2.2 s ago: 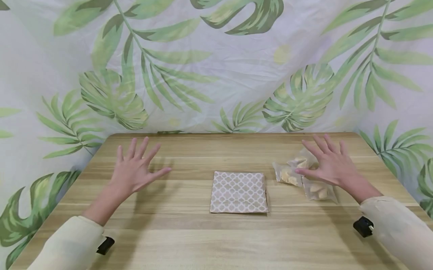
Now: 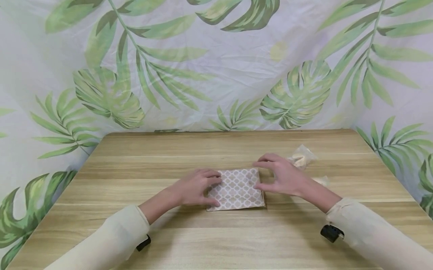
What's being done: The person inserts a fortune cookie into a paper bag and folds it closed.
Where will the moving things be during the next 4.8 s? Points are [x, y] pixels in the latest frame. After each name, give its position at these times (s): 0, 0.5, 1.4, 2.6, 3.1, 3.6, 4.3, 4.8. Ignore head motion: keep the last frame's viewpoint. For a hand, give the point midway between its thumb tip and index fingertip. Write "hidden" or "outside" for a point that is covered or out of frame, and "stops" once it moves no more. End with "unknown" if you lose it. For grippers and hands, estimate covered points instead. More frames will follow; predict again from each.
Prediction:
patterned paper bag: [235, 189] [227, 187] [220, 187] stops
left hand: [213, 191] [205, 190] [203, 189] [211, 187] stops
right hand: [245, 175] [242, 182] [239, 185] [237, 181] stops

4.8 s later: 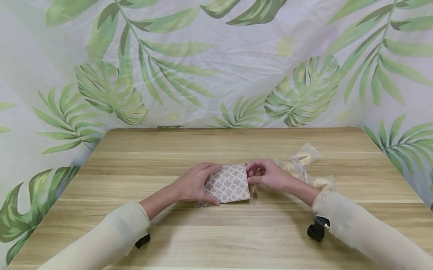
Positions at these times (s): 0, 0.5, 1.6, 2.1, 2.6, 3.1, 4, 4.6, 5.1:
right hand: [239, 177] [239, 178] [239, 183] [240, 184] [240, 185] [239, 187] [236, 183] [247, 176] [260, 168]

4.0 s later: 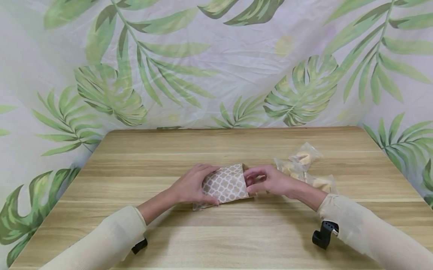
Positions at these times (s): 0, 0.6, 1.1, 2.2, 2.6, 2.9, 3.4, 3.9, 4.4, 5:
wrapped fortune cookie: [305, 157] [305, 157] [305, 157] [305, 157] [305, 156] [304, 156] [306, 155] [305, 147] [296, 143] [286, 147]
right hand: [236, 184] [246, 176] [260, 168] [286, 154] [296, 154] [296, 157] [296, 157] [297, 147] [289, 144] [280, 150]

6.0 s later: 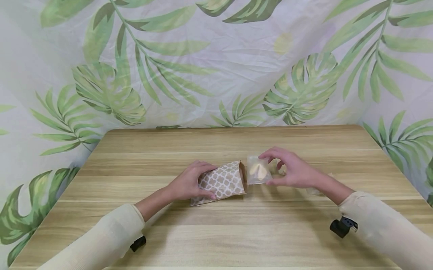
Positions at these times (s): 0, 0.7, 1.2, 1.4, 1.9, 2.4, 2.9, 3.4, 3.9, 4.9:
wrapped fortune cookie: [258, 170] [254, 176] [256, 176] [256, 176] [256, 178] [255, 178] [256, 179] [251, 178] [249, 177] [248, 171]
right hand: [254, 170] [249, 174] [252, 173] [251, 174] [250, 175] [249, 176] [249, 175] [245, 174] [243, 174] [244, 167]

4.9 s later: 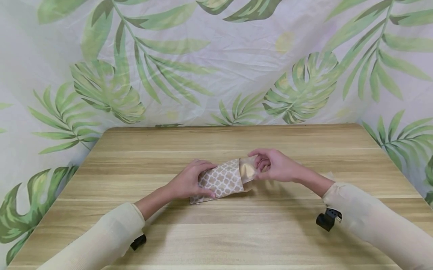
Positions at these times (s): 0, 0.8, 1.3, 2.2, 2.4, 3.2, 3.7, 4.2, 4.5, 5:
right hand: [244, 167] [240, 173] [236, 173] [235, 175] [235, 175] [242, 168] [257, 161] [267, 158] [271, 158] [277, 165]

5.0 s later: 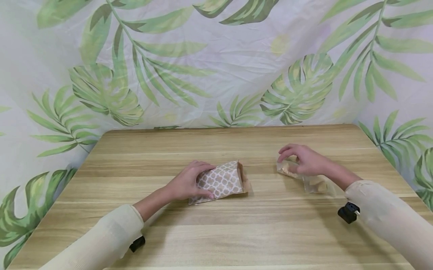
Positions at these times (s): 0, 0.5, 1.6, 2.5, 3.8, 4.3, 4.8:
wrapped fortune cookie: [289, 169] [287, 165] [281, 162] [257, 168] [252, 174] stops
right hand: [274, 165] [273, 159] [274, 161] [253, 164] [247, 171] [244, 171] [243, 172]

